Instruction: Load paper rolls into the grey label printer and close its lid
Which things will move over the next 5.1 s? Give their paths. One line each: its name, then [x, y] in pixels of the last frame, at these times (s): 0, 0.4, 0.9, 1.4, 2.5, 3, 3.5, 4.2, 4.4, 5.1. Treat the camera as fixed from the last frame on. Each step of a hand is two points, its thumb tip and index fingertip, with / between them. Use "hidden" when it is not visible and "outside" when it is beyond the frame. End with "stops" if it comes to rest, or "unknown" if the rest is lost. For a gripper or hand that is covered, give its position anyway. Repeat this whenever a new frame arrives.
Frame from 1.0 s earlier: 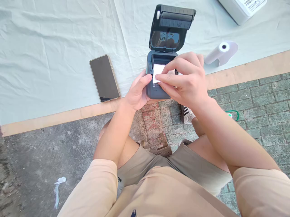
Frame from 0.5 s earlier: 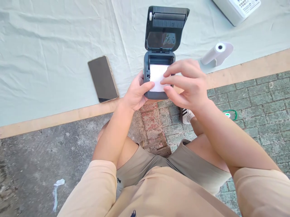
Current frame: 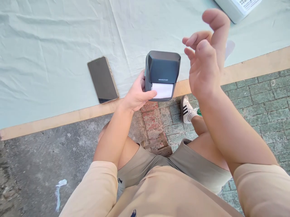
grey label printer: [162, 75] [162, 75] [161, 76] [159, 71] [158, 66] [157, 66] [158, 65] [158, 66] [158, 66] [161, 68]
paper roll with wide black core: [162, 90] [162, 91] [161, 92] [159, 81] [210, 41] [197, 49] [190, 52] [188, 56] stops
paper roll with narrow core: [229, 49] [229, 49] [229, 49] [229, 49] [229, 49] [229, 49] [229, 49] [216, 51] [221, 45] [165, 70]
left hand: [161, 90]/[156, 73] [160, 95]/[156, 70] [146, 67]/[155, 70] [141, 64]/[156, 70] [148, 70]/[151, 71] [147, 70]/[153, 70] [147, 71]/[152, 70] [149, 71]/[152, 71] [149, 72]/[152, 71] [156, 76]/[155, 70]
right hand: [191, 48]/[196, 19] [166, 77]/[165, 50] [165, 75]/[165, 49] [175, 65]/[178, 68] [209, 40]/[207, 27] [192, 52]/[202, 37] [174, 62]/[184, 44] [201, 59]/[229, 37] [209, 50]/[230, 42] [165, 69]/[157, 71]

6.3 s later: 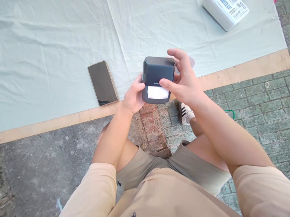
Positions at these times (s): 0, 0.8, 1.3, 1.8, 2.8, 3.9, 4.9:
grey label printer: [158, 80] [158, 74] [163, 72] [158, 71] [160, 71] stops
paper roll with wide black core: [188, 63] [188, 63] [188, 63] [188, 63] [188, 63] [195, 51] [159, 73]
paper roll with narrow core: [158, 92] [159, 78] [165, 82] [223, 43] hidden hidden [212, 54]
left hand: [148, 79]/[153, 76] [147, 74]/[155, 71] [156, 86]/[156, 73] [151, 78]/[153, 73] [153, 78]/[153, 72] [153, 79]/[153, 72] [156, 81]/[153, 73]
right hand: [157, 82]/[162, 54] [175, 64]/[174, 68] [167, 79]/[159, 72] [224, 58]/[231, 31] [175, 67]/[181, 54] [198, 40]/[174, 38] [162, 70]/[158, 76]

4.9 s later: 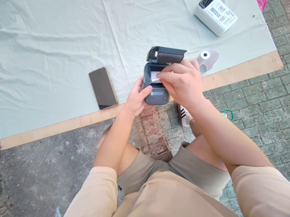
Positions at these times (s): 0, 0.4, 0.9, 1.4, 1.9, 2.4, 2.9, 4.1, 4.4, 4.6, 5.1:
grey label printer: [157, 77] [156, 79] [156, 82] [156, 83] [155, 80] [160, 77] [159, 78] [156, 75] [156, 75] [157, 75] [159, 77]
paper roll with wide black core: [156, 77] [155, 82] [157, 93] [157, 97] [155, 90] [164, 86] [164, 81] [179, 67] stops
paper roll with narrow core: [203, 60] [203, 60] [203, 60] [203, 60] [203, 60] [203, 60] [203, 60] [203, 60] [206, 54] [208, 42] [163, 74]
left hand: [154, 85]/[151, 77] [150, 84]/[149, 77] [154, 92]/[150, 79] [142, 78]/[150, 77] [139, 73]/[149, 77] [156, 88]/[155, 77] [155, 87]/[154, 78] [148, 80]/[150, 77] [147, 80]/[150, 77] [150, 81]/[151, 77] [155, 86]/[152, 77]
right hand: [159, 74]/[156, 80] [157, 85]/[152, 89] [171, 75]/[167, 76] [160, 87]/[163, 55] [161, 82]/[165, 59] [166, 78]/[158, 76] [168, 85]/[164, 76] [198, 62]/[224, 42] [194, 58]/[214, 46] [188, 57]/[200, 39] [163, 75]/[159, 72]

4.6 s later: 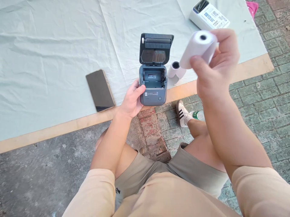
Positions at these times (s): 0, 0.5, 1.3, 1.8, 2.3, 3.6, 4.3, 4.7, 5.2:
grey label printer: [153, 77] [155, 79] [153, 77] [152, 85] [152, 84] [152, 77] stops
paper roll with wide black core: [175, 69] [175, 69] [175, 69] [175, 69] [175, 69] [175, 69] [175, 69] [175, 69] [182, 59]
paper roll with narrow core: [198, 49] [159, 77] [153, 88] [150, 99] [152, 98] [179, 63] [199, 64] stops
left hand: [146, 84]/[148, 80] [152, 88]/[149, 79] [152, 92]/[147, 79] [148, 94]/[145, 78] [137, 78]/[145, 78] [146, 85]/[147, 80] stops
right hand: [183, 60]/[194, 43] [159, 77]/[155, 74] [165, 77]/[168, 61] [154, 88]/[157, 61] unknown

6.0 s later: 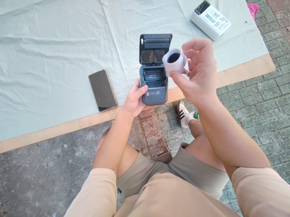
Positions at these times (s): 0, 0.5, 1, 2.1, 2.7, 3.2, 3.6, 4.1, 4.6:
grey label printer: [154, 77] [157, 80] [156, 79] [158, 79] [157, 86] [157, 83] [159, 81] [156, 81] [151, 77]
paper roll with wide black core: [175, 62] [158, 77] [158, 78] [159, 89] [158, 97] [157, 89] [161, 88] [169, 71] [171, 72]
left hand: [150, 84]/[149, 79] [154, 87]/[151, 78] [155, 88]/[151, 79] [156, 93]/[151, 81] [145, 80]/[151, 79] [142, 77]/[149, 78] [154, 90]/[153, 81] [151, 86]/[149, 81] [143, 80]/[148, 81]
right hand: [166, 74]/[174, 55] [163, 78]/[158, 79] [166, 80]/[151, 77] [182, 60]/[183, 44] [159, 86]/[160, 67] [165, 79]/[166, 71] [164, 82]/[157, 80] [166, 83]/[163, 70] unknown

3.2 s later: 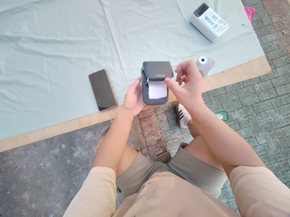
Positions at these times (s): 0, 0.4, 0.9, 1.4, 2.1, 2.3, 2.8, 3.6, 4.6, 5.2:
grey label printer: [156, 83] [159, 81] [156, 81] [151, 77] [152, 77] [152, 77] [157, 79] [155, 86] [149, 83] [155, 87]
paper roll with wide black core: [157, 89] [161, 88] [168, 71] [171, 82] [174, 91] stops
paper roll with narrow core: [202, 64] [202, 64] [202, 64] [202, 64] [200, 64] [206, 58] [161, 81] [154, 99] [146, 97] [149, 99]
left hand: [141, 77]/[149, 78] [154, 89]/[153, 81] [151, 86]/[149, 81] [143, 80]/[148, 81] [144, 81]/[148, 81] [144, 81]/[148, 81] [153, 87]/[149, 80] [155, 94]/[149, 81] [136, 78]/[142, 79] [146, 88]/[150, 82]
right hand: [164, 79]/[165, 71] [164, 82]/[157, 80] [166, 83]/[163, 71] unknown

